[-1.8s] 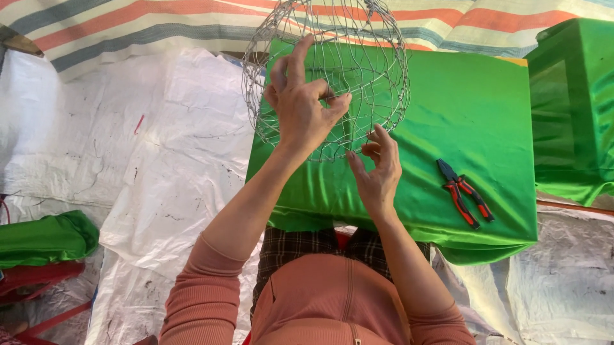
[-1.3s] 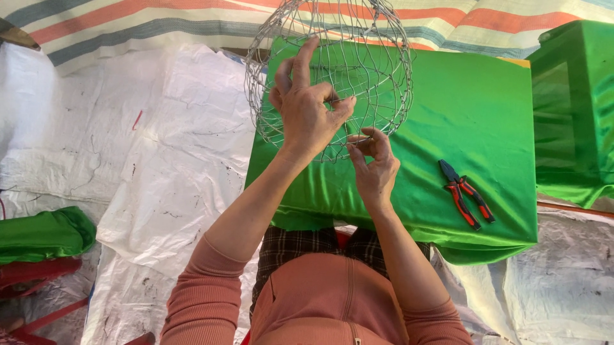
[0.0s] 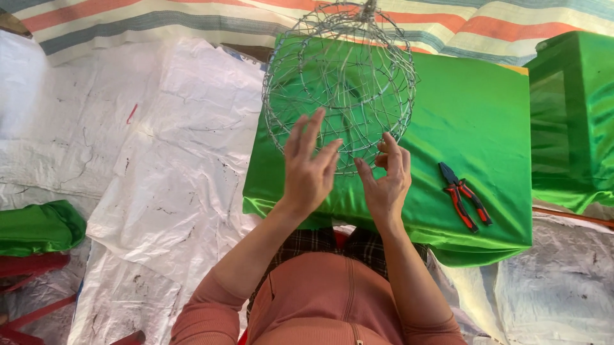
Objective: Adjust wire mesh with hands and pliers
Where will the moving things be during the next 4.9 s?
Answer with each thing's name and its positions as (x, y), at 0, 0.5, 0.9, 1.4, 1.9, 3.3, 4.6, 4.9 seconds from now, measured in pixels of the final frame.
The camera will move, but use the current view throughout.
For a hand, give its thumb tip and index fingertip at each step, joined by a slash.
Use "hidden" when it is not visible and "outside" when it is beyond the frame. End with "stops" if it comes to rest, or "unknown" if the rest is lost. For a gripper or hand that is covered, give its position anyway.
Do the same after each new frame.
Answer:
wire mesh basket: (340, 91) (340, 93) (340, 94) (340, 94) (339, 91) (340, 90) (349, 93) (351, 105)
left hand: (338, 149)/(342, 142) (325, 161)/(329, 144) (329, 164)/(332, 146) (309, 155)/(315, 137) (319, 155)/(321, 143) (327, 143)/(323, 145) (332, 155)/(337, 137) (346, 177)/(352, 172)
right hand: (358, 159)/(389, 135) (360, 147)/(378, 135) (361, 146)/(372, 143) (398, 137)/(401, 132) (386, 135)/(390, 127) (322, 175)/(328, 152) (346, 165)/(350, 160) (375, 184)/(377, 184)

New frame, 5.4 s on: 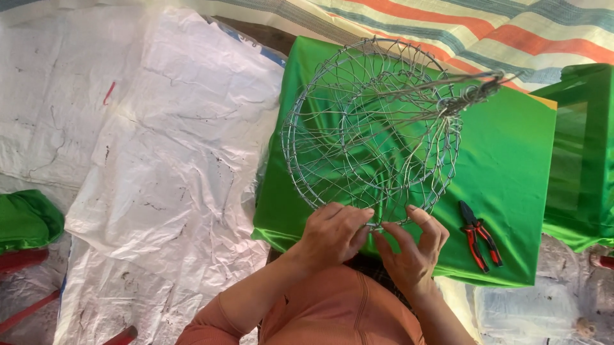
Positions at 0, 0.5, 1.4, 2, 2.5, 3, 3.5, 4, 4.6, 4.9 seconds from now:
wire mesh basket: (372, 130) (372, 134) (377, 131) (379, 135) (380, 133) (381, 133) (378, 133) (409, 112) (435, 79) (438, 74)
left hand: (369, 223)/(370, 212) (375, 225)/(372, 206) (364, 220)/(369, 208) (375, 223)/(370, 221) (374, 220)/(371, 213) (372, 220)/(366, 219) (352, 217)/(355, 211) (430, 172)/(468, 158) (492, 102)/(507, 88) (492, 95)/(504, 82)
right hand: (374, 229)/(384, 225) (374, 232)/(388, 230) (379, 220)/(384, 220) (377, 228)/(384, 233) (378, 226)/(377, 228) (377, 223)/(375, 227) (372, 228)/(375, 225) (449, 181)/(464, 172) (500, 132)/(502, 124) (498, 124)/(493, 131)

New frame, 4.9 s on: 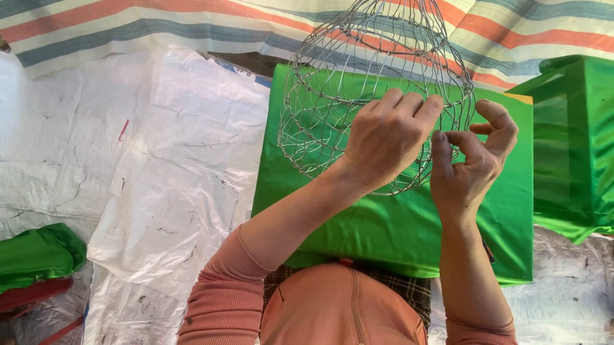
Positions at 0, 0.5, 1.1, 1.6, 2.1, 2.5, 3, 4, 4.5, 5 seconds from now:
wire mesh basket: (378, 94) (379, 99) (380, 131) (380, 127) (378, 129) (377, 131) (375, 132) (388, 124) (376, 123) (374, 122)
left hand: (426, 108)/(432, 96) (430, 119)/(429, 114) (388, 203)/(395, 191) (390, 205)/(403, 195) (408, 203)/(411, 188) (406, 208)/(403, 197) (405, 209)/(400, 206) (421, 190)/(415, 195) (410, 198)/(415, 191) (408, 196)/(406, 197)
right hand: (439, 133)/(437, 139) (442, 140)/(440, 153) (444, 206)/(453, 199) (431, 218)/(428, 209) (439, 200)/(432, 193) (435, 200)/(424, 189) (434, 198)/(424, 190) (442, 183)/(434, 187) (417, 195)/(410, 202) (426, 204)/(426, 194)

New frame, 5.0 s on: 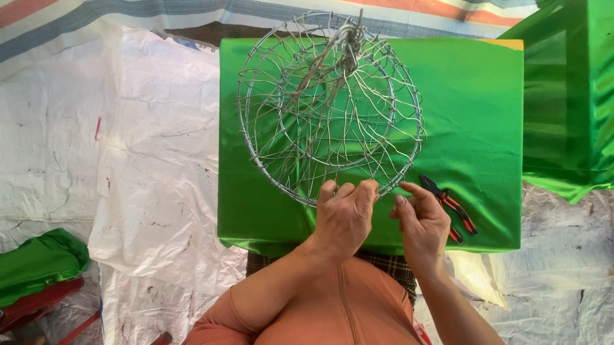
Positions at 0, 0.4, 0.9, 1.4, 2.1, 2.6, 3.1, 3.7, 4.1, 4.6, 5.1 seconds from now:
wire mesh basket: (331, 108) (331, 110) (325, 112) (313, 119) (309, 119) (310, 120) (309, 119) (313, 121) (318, 119) stops
left hand: (377, 192)/(375, 193) (378, 196)/(381, 194) (367, 209)/(377, 197) (339, 212)/(337, 211) (333, 213)/(334, 214) (337, 214)/(331, 214) (335, 213)/(331, 213) (337, 219)/(334, 212) (348, 215)/(339, 209) (346, 213)/(350, 207) (346, 211)/(349, 213)
right hand: (400, 195)/(400, 183) (393, 192)/(388, 186) (382, 198)/(378, 194) (353, 230)/(353, 212) (350, 226)/(348, 213) (354, 231)/(348, 214) (348, 231)/(342, 217) (376, 224)/(376, 214) (357, 217)/(371, 203) (352, 209)/(365, 206) (356, 208)/(368, 205)

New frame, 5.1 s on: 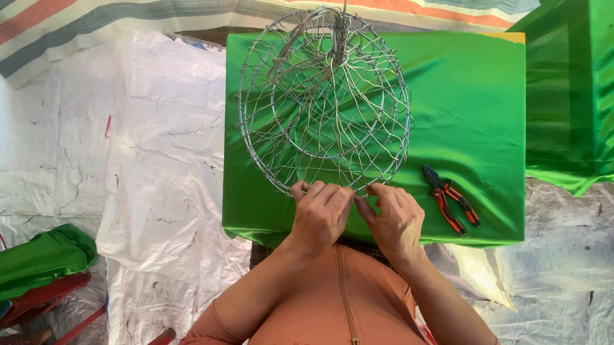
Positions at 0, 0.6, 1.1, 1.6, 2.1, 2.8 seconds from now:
left hand: (348, 194)/(351, 196) (345, 191)/(336, 187) (342, 193)/(335, 187) (341, 193)/(334, 186) (347, 198)/(341, 173) (349, 215)/(342, 192)
right hand: (359, 193)/(370, 190) (357, 190)/(355, 193) (354, 191)/(354, 196) (348, 191)/(347, 194) (381, 199)/(383, 189) (369, 207)/(369, 199)

